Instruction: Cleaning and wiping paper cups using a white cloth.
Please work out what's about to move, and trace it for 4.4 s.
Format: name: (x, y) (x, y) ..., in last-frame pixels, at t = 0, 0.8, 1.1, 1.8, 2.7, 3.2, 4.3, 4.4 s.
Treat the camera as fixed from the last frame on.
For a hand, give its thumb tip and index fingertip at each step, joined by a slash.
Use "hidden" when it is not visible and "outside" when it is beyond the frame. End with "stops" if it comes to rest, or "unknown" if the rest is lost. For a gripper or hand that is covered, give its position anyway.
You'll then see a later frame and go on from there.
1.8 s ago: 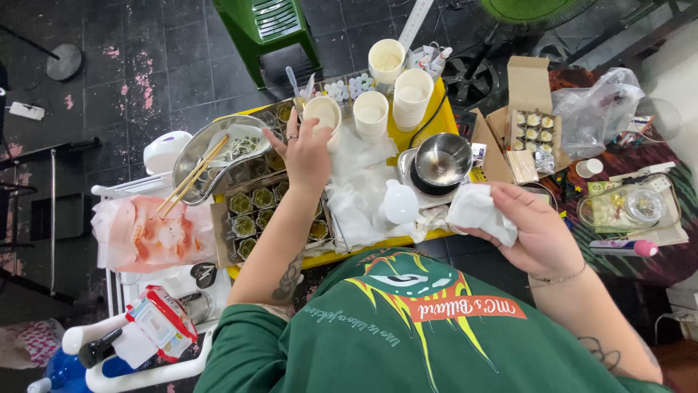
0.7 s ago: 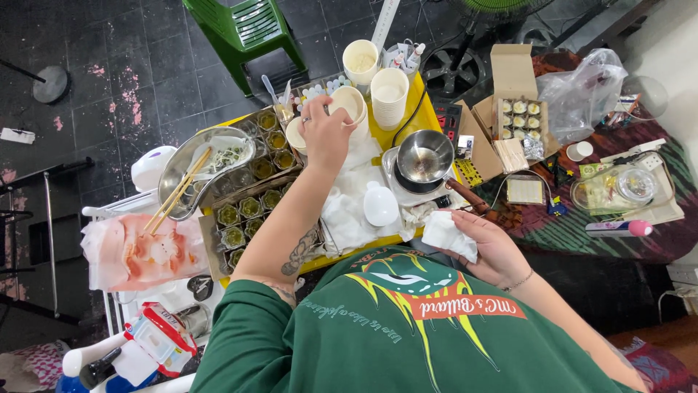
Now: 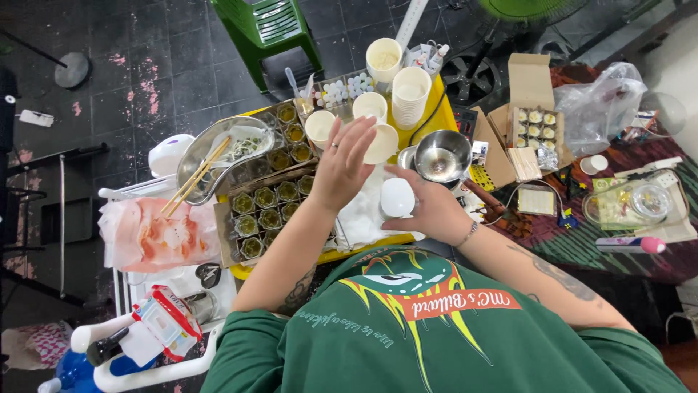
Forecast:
white cloth: hidden hidden hidden hidden (469, 127) (385, 195) (373, 213) (365, 243)
white paper cup: (378, 143) (373, 140) (372, 138) (373, 137) (376, 167) (359, 188) (337, 196) (347, 202)
left hand: (373, 163)/(375, 130) (366, 152)/(377, 141) (365, 154)/(377, 140) (367, 157)/(380, 145) (392, 191)/(351, 142) (353, 184)/(357, 162) (340, 212)/(324, 181) (315, 187)/(333, 177)
right hand: (386, 228)/(387, 169) (380, 227)/(383, 194) (380, 222)/(381, 177) (380, 222)/(385, 190) (468, 142)/(497, 99) (393, 216)/(364, 201) (374, 223)/(352, 199) (370, 235)/(349, 221)

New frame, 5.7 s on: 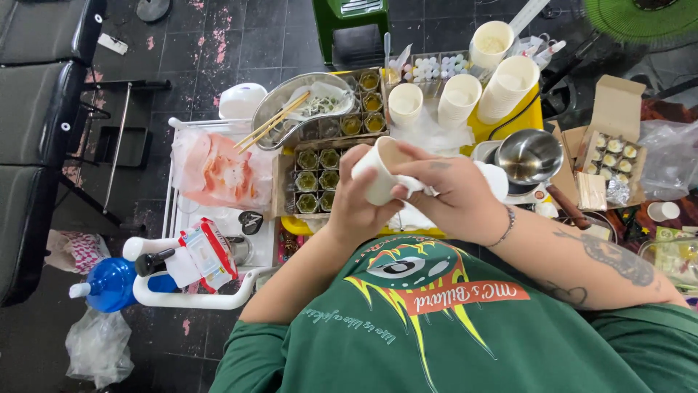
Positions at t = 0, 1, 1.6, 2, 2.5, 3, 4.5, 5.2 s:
white cloth: (412, 186) (407, 217) (444, 241) (495, 184) (526, 195) (551, 188) (461, 200) (586, 212)
white paper cup: (382, 170) (373, 202) (426, 214) (500, 226) (555, 246) (552, 232) (539, 190) (452, 74)
left hand: (384, 195)/(360, 149) (388, 220)/(374, 185) (406, 190)/(434, 210) (406, 204)/(443, 204) (451, 223)/(491, 208) (460, 220)/(485, 203) (463, 223)/(452, 145) (396, 117)/(368, 76)
right hand: (407, 193)/(390, 174) (396, 223)/(389, 204) (461, 250)/(428, 246) (505, 189)/(515, 162) (534, 197)/(527, 161) (540, 173)/(548, 155) (472, 222)/(472, 210) (605, 213)/(610, 211)

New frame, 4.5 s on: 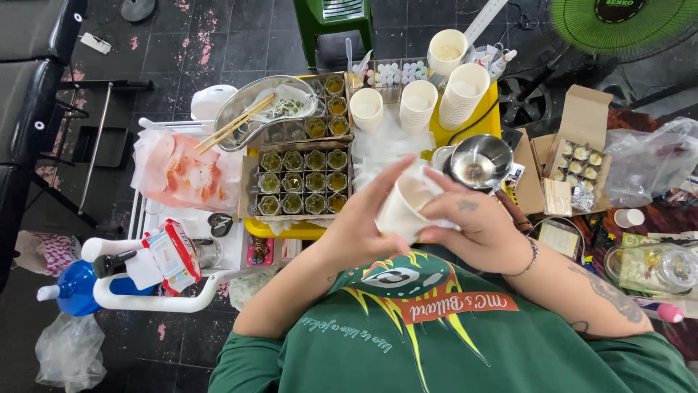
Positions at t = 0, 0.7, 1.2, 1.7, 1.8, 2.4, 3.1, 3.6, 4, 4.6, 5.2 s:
white cloth: (414, 207) (535, 222) (558, 215) (544, 221) (540, 219) (506, 204) (414, 159) (457, 171) (450, 205) hidden hidden
white paper cup: (406, 207) (372, 83) (400, 59) (391, 80) stops
white paper cup: (419, 98) (419, 98) (419, 98) (430, 78) (423, 75) (446, 171) (408, 182) (455, 210) (441, 198) (396, 114) (439, 108)
left hand: (409, 230)/(406, 153) (363, 122)/(334, 80) (400, 117)/(391, 81) (406, 111)/(406, 111) (407, 111)/(403, 108) (396, 209)/(401, 193) (396, 208)/(412, 192) (414, 219)/(443, 245) (407, 210)/(432, 228) (398, 149)/(391, 123) (419, 138)/(437, 124)
right hand: (425, 229)/(424, 218) (552, 223)/(556, 221) (592, 208)/(596, 198) (573, 207)/(574, 193) (569, 206)/(570, 192) (521, 188)/(522, 180) (402, 230)/(396, 191) (457, 182)/(434, 176) (467, 202)/(439, 197) (444, 223)/(467, 179) (401, 206)/(413, 174)

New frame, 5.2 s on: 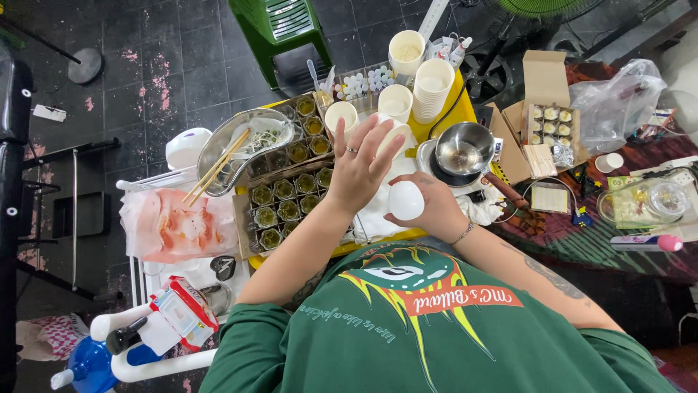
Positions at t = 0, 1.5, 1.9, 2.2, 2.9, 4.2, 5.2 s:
white cloth: hidden hidden (510, 183) (453, 201) (388, 228) (419, 213) (426, 232)
white paper cup: (394, 138) (386, 138) (381, 157) (400, 188) (360, 201) (394, 185) (396, 209)
white spray bottle: (406, 200) (423, 192) (462, 179) stops
left hand: (388, 152)/(401, 137) (384, 163)/(390, 136) (396, 176)/(363, 133) (417, 224)/(392, 161) (367, 243)/(346, 181) (372, 192)/(376, 161) (392, 250)/(369, 184)
right hand: (387, 220)/(391, 187) (406, 226)/(415, 160) (509, 182)/(513, 127) (467, 211)/(472, 207) (400, 234)/(374, 218) (415, 218)/(395, 215) (430, 232)/(402, 217)

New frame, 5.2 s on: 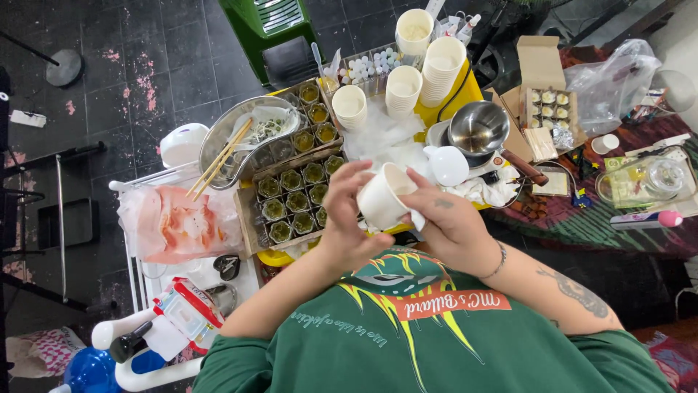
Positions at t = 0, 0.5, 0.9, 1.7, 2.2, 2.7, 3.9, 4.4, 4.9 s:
white cloth: (417, 218) (371, 219) (415, 216) (418, 227) (464, 195) (412, 181) (488, 161) (493, 167) (481, 177)
white paper cup: (386, 196) (374, 220) (383, 191) (391, 220) (391, 245) (400, 191) (329, 83) (325, 103) (334, 98)
white paper cup: (404, 84) (404, 84) (404, 84) (404, 84) (404, 84) (404, 84) (404, 84) (404, 84) (397, 66)
left hand: (383, 237)/(357, 172) (361, 186)/(383, 195) (395, 265)/(369, 188) (377, 267)/(377, 175) (383, 280)/(375, 236) (410, 217)/(399, 211) (338, 116)/(338, 114) (337, 127)/(329, 119) (374, 112)/(394, 98)
right hand: (421, 218)/(392, 204) (400, 239)/(361, 234) (419, 216)/(396, 205) (402, 251)/(399, 234) (440, 210)/(459, 193) (422, 218)/(410, 207) (519, 141)/(483, 142) (526, 148)/(493, 146) (513, 156)/(480, 158)

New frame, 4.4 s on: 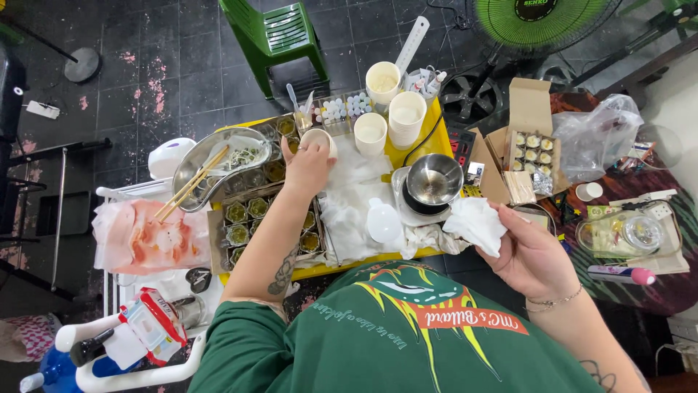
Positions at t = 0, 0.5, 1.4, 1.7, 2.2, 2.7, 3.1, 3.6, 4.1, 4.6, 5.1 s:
white cloth: (476, 224) (463, 232) (422, 254) hidden hidden hidden hidden hidden (452, 223) (447, 223) (441, 198)
white paper cup: (370, 129) (377, 132) (352, 178) (331, 211) (337, 213) (333, 214) (335, 210) (339, 208) (327, 252) (388, 322) (375, 324)
left hand: (331, 160)/(323, 151) (367, 149)/(388, 138) (359, 174)/(366, 163) (350, 195)/(344, 166) (353, 186)/(369, 170) (355, 182)/(367, 172) (360, 186)/(369, 174) (361, 189)/(369, 179) (366, 207)/(326, 183) (395, 317)/(414, 231) (404, 309)/(408, 220)
right hand: (509, 209)/(477, 202) (496, 216)/(464, 212) (414, 246)/(441, 251) (393, 254)/(401, 206) (379, 250)/(376, 196) (378, 248)/(378, 212) (379, 249)/(377, 201) (382, 251)/(378, 200) (424, 249)/(412, 196) (448, 189)/(431, 173) (439, 218)/(428, 195)

